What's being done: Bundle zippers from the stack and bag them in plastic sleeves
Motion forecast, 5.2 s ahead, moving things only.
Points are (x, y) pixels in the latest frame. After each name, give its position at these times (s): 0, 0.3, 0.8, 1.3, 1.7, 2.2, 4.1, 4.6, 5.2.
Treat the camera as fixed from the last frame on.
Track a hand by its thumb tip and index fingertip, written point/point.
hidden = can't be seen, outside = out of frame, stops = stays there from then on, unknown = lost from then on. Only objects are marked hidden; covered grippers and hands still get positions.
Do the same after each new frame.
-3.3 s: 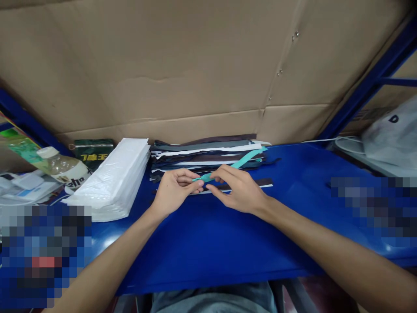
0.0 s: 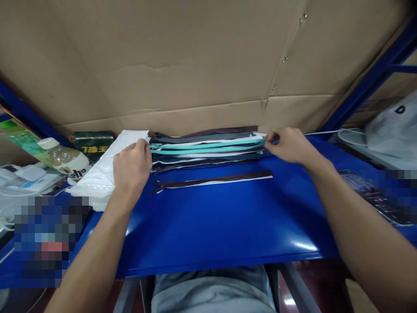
turquoise zipper: (207, 146) (197, 163) (194, 162) (216, 169) (230, 173) (232, 171) (217, 179) stops
left hand: (149, 149)/(149, 146) (192, 166)/(187, 167) (203, 176)/(204, 178) (151, 165)/(141, 174) (194, 174)/(191, 178) (216, 173)/(213, 176) unknown
right hand: (270, 144)/(267, 144) (228, 162)/(231, 162) (213, 175)/(214, 170) unknown

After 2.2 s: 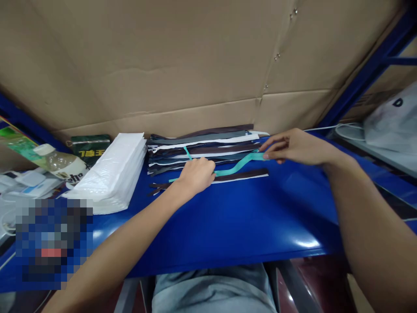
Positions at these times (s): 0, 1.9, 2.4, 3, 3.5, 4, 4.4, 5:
turquoise zipper: (225, 172) (210, 181) stops
dark brown zipper: hidden hidden hidden hidden (202, 152) (194, 161) (198, 152) (201, 161)
right hand: (263, 157)/(260, 154) (259, 153)/(264, 153) (251, 148)/(256, 148) (239, 156)/(245, 160) (223, 169)/(230, 173) (218, 176)/(217, 174) (191, 167)/(190, 162) (197, 175)/(197, 177)

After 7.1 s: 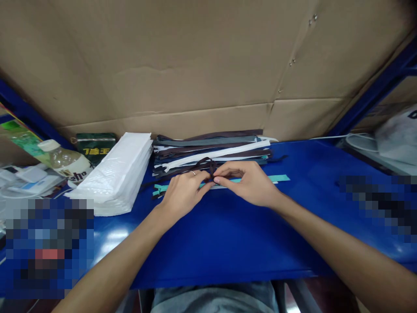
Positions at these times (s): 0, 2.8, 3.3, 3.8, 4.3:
dark brown zipper: (203, 162) (219, 183) stops
white zipper: (216, 153) (216, 156) (216, 155) (224, 155) (232, 151)
left hand: (211, 184)/(208, 182) (165, 166)/(166, 166) (171, 160)/(173, 158) (193, 168)/(193, 170) (213, 181)/(214, 182)

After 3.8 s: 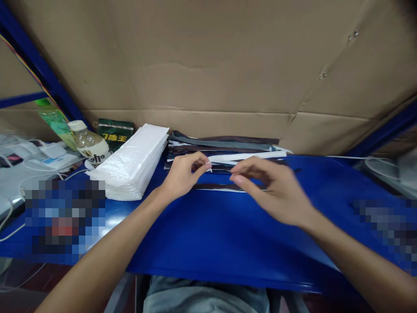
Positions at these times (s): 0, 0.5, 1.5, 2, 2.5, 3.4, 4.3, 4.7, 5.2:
white zipper: (244, 156) (259, 152) (234, 146) (225, 160) (223, 161) (248, 183) (242, 186) stops
left hand: (211, 165)/(209, 167) (230, 180)/(229, 182) (173, 146)/(170, 146) (224, 183)/(212, 185) (224, 182)/(224, 183) (170, 179)/(165, 182) (186, 148)/(185, 147) (184, 148)/(184, 146) (184, 144)/(183, 144)
right hand: (234, 180)/(230, 175) (229, 185)/(227, 186) (298, 150)/(293, 151) (244, 176)/(239, 179) (235, 181)/(232, 178) (308, 182)/(300, 176) (245, 183)/(247, 186) stops

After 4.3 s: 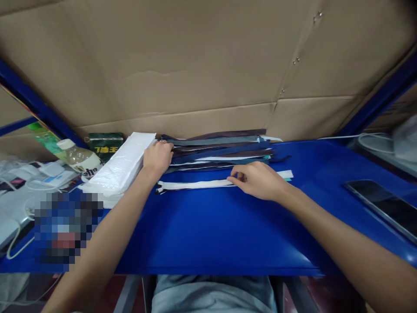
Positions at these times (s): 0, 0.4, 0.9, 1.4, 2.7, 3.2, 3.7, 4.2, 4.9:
brown zipper: (218, 149) (217, 148) (216, 148) (211, 146) (212, 163) (217, 160) (217, 148) (202, 162) (208, 165)
left hand: (172, 152)/(173, 150) (171, 152)/(171, 150) (170, 148)/(170, 148) (201, 164)/(201, 170) (224, 187)/(218, 196) (216, 181)/(209, 194) (163, 150)/(159, 158) (213, 177)/(206, 173) (188, 166)/(187, 170)
right hand: (230, 179)/(233, 181) (230, 178)/(233, 181) (230, 179)/(234, 182) (224, 179)/(221, 176) (221, 185)/(223, 188) (219, 182)/(221, 187) (278, 142)/(276, 146) (229, 172)/(231, 170) (246, 166)/(242, 161)

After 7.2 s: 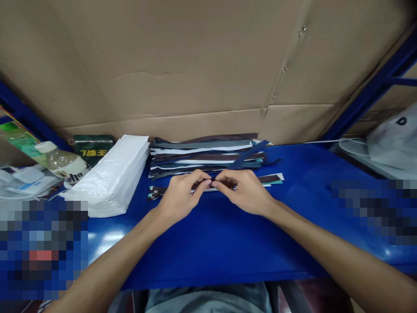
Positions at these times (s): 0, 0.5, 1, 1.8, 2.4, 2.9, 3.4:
navy blue zipper: (240, 161) (232, 160) (194, 150) (203, 168) (219, 163) (219, 182) (217, 183)
left hand: (209, 182)/(212, 183) (209, 185)/(212, 184) (140, 153)/(141, 148) (207, 188)/(207, 188) (153, 170)/(151, 173) (158, 190)/(151, 195) (162, 159)/(161, 153)
right hand: (215, 184)/(215, 188) (214, 184)/(216, 189) (259, 155)/(257, 156) (216, 188)/(215, 184) (284, 159)/(279, 154) (278, 170)/(280, 170) (257, 159)/(266, 161)

